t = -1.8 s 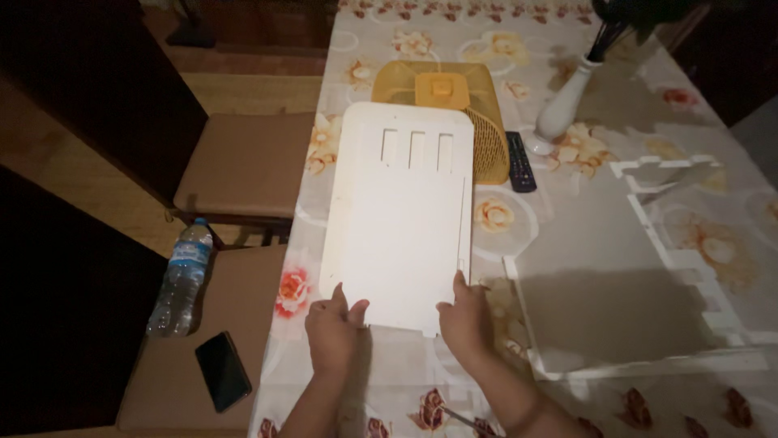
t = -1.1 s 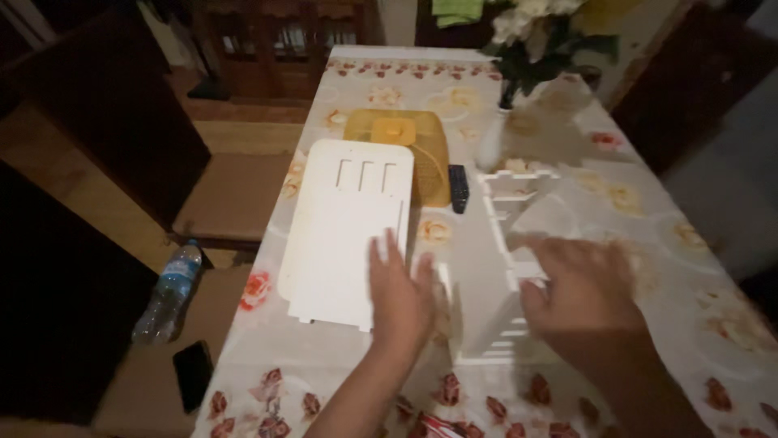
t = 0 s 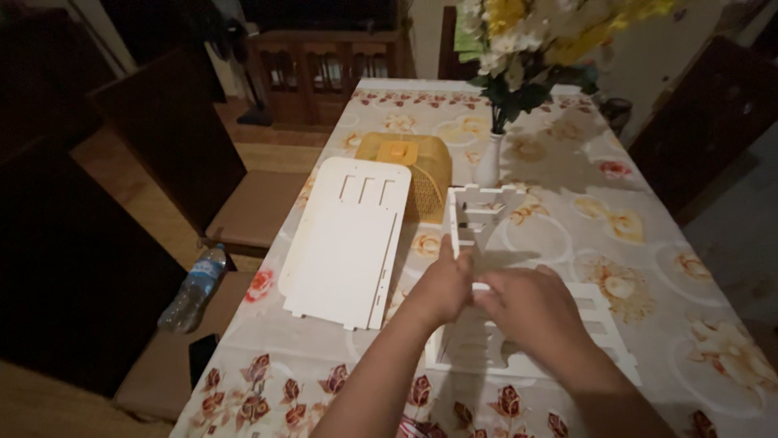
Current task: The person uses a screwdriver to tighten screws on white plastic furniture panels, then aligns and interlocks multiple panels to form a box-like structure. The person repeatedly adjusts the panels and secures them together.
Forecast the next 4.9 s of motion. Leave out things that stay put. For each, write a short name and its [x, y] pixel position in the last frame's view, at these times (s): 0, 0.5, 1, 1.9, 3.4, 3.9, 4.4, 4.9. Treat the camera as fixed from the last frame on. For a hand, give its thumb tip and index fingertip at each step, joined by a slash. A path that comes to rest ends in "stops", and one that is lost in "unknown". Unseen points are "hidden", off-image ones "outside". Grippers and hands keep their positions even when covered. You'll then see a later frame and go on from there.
white curved side panel with cutouts: [492, 331] [614, 313] [471, 321] [359, 266] [358, 257] stops
white curved side panel with cutouts: [480, 213] [480, 213] [480, 213] [480, 213] [484, 215] [535, 231] [611, 173] [361, 173]
left hand: [467, 282]/[466, 253] [471, 250]/[440, 237] [404, 415]/[415, 373] [325, 311]/[317, 311] [460, 214]/[446, 202] [458, 220]/[450, 203] [481, 184]/[444, 176] [334, 199]/[337, 183]
right hand: [480, 297]/[484, 288] [709, 284]/[708, 305] [484, 245]/[488, 213] [352, 321]/[354, 310] [460, 203]/[461, 201] [570, 204]/[572, 199] [682, 156]/[686, 154] [349, 251]/[329, 237]

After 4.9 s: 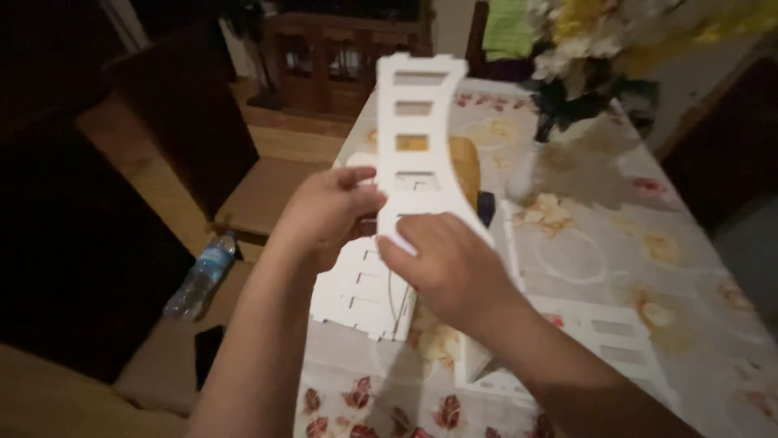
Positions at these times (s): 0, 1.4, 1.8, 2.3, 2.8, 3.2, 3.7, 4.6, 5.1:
white curved side panel with cutouts: [417, 164] [386, 197] stops
solid white rectangular panel with tabs: [496, 274] [496, 274] [490, 273] [517, 241] [408, 237] [364, 249] [371, 268] stops
left hand: [381, 192]/[381, 172] [412, 321]/[410, 316] [461, 388]/[462, 366] [464, 397]/[464, 378] [332, 250]/[335, 247] [309, 256]/[310, 272] [330, 270]/[309, 263] [350, 293]/[321, 285] [482, 374]/[477, 366]
right hand: [401, 259]/[380, 241] [465, 249]/[506, 207] [513, 254]/[523, 212] [524, 194]/[527, 171] [428, 188]/[416, 143] [392, 286]/[393, 275] [392, 302]/[406, 287] [578, 357]/[610, 344] [654, 417]/[655, 411]

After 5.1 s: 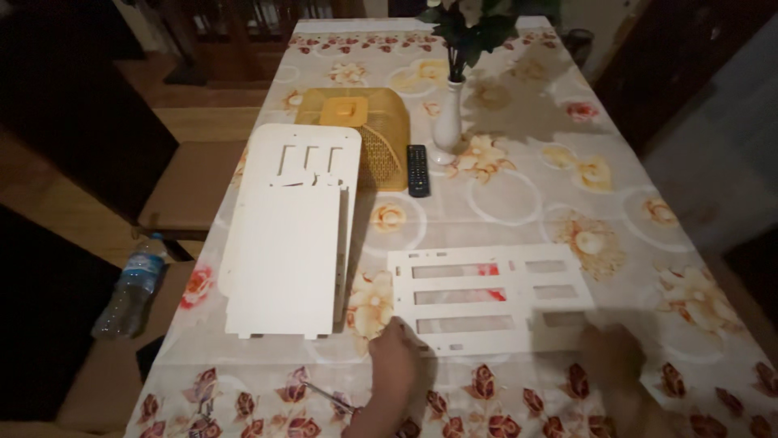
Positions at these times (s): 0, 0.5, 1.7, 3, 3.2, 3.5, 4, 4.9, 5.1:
white panel with six long slots: [496, 298] [549, 264] [467, 307] [468, 302] stops
left hand: [411, 343]/[407, 336] [475, 348]/[453, 290] [439, 348]/[449, 341] [383, 327]/[357, 311] [399, 271]/[367, 257] [353, 184]/[371, 180] [280, 195]/[293, 192] [273, 205]/[288, 198] [275, 204]/[290, 198]
right hand: [587, 343]/[589, 337] [642, 268]/[641, 268] [587, 316]/[575, 318] [550, 302]/[573, 275] [558, 252]/[587, 228] [597, 198]/[637, 173] [580, 191]/[616, 167] [553, 209]/[595, 178] [552, 210]/[596, 179]

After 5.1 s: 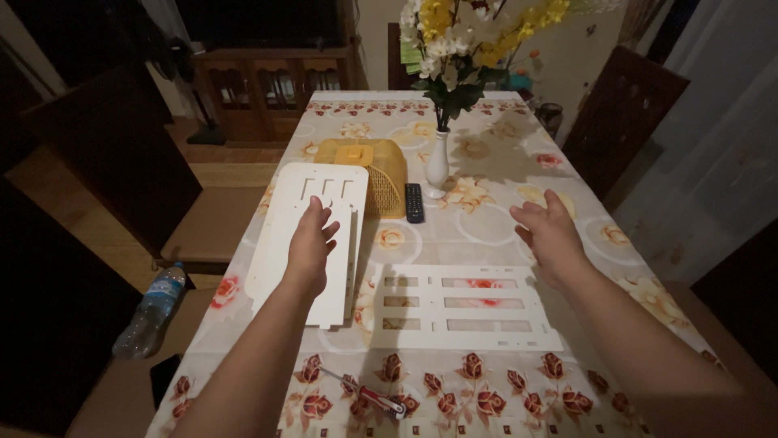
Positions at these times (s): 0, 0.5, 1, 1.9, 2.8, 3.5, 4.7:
solid white rectangular panel with tabs: [316, 264] [316, 264] [316, 264] [315, 262] [374, 267] [522, 330] [617, 311]
left hand: [313, 201]/[319, 205] [309, 202]/[315, 206] [292, 199]/[299, 202] [266, 280]/[258, 282] [333, 287]/[331, 281] [472, 372]/[497, 338] [581, 371]/[588, 336]
right hand: [516, 210]/[550, 193] [507, 211]/[540, 190] [483, 208]/[516, 188] [371, 258]/[381, 246] [406, 277]/[405, 293] [617, 343]/[612, 337] [693, 320]/[676, 279]

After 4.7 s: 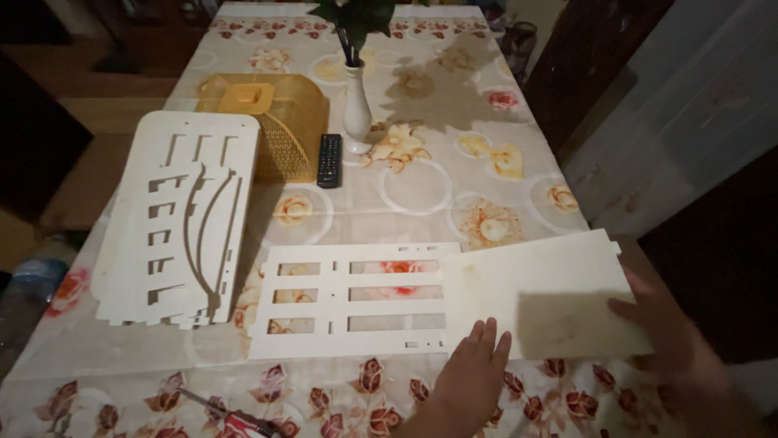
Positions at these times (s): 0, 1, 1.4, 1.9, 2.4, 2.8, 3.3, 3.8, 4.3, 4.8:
solid white rectangular panel with tabs: [541, 298] [528, 246] [490, 244] [495, 246] [471, 243] [473, 237] [508, 248] [503, 252] [496, 257] [499, 258]
left hand: [490, 376]/[503, 334] [508, 342]/[485, 299] [493, 329]/[461, 284] [484, 334]/[465, 289] [485, 353]/[452, 306] [475, 367]/[450, 323] [479, 347]/[456, 324] [477, 354]/[456, 334] [465, 362]/[451, 349] [314, 326]/[306, 310]
right hand: [618, 326]/[606, 274] [552, 241]/[573, 191] [496, 241]/[517, 179] [507, 245]/[521, 178] [483, 235]/[501, 174] [480, 228]/[498, 160] [528, 247]/[561, 186] [516, 251]/[538, 190] [512, 251]/[531, 184] [488, 241]/[552, 174]

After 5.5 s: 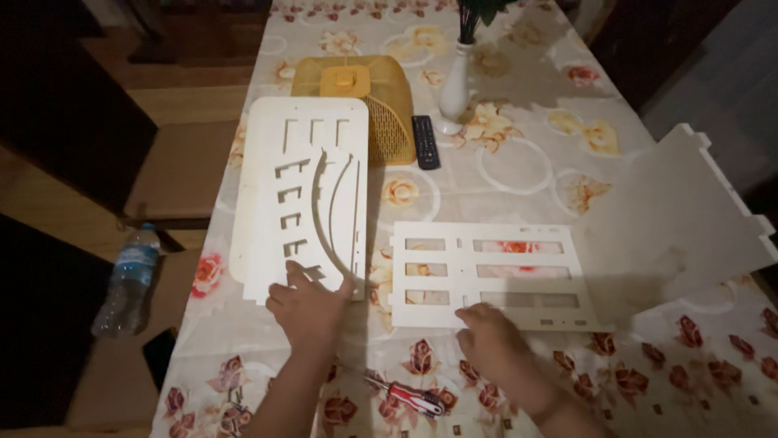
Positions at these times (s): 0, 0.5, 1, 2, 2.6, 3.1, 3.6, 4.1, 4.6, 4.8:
white curved side panel with cutouts: [323, 219] [323, 219] [323, 219] [323, 219] [323, 219] [323, 219] [323, 219] [323, 219] [321, 230] [386, 222]
white curved side panel with cutouts: [298, 219] [518, 218] [619, 159] [592, 178] [599, 189] [598, 186] [625, 169] [595, 173] stops
left hand: [350, 283]/[288, 264] [431, 287]/[465, 278] [573, 214]/[575, 173] [567, 208]/[563, 202] [571, 213]/[557, 215] [570, 214]/[564, 205] [548, 217]/[540, 188] [349, 248]/[287, 227] [340, 284]/[286, 253] [367, 279]/[363, 246]
right hand: [462, 333]/[459, 314] [576, 198]/[552, 193] [616, 160]/[621, 133] [643, 144]/[635, 134] [655, 159]/[645, 151] [659, 151]/[647, 150] [666, 144]/[669, 120] [424, 227]/[420, 192] [347, 280]/[351, 256] [405, 230]/[435, 196]

